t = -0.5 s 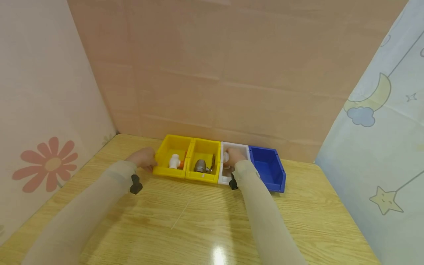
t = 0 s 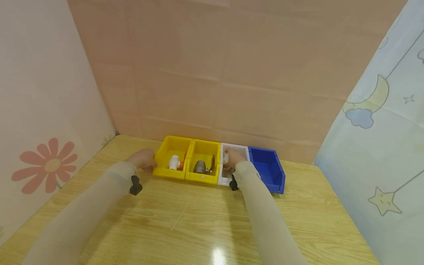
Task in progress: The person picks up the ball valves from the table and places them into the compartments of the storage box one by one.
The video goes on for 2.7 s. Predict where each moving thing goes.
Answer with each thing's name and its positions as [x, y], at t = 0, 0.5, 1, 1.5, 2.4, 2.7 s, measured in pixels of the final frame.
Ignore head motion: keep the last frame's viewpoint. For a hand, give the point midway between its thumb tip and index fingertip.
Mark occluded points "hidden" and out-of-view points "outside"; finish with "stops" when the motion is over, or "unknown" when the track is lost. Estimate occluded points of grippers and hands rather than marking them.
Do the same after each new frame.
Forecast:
right hand: [227, 160] [227, 161] [228, 160] [230, 155] [240, 194] [247, 208]

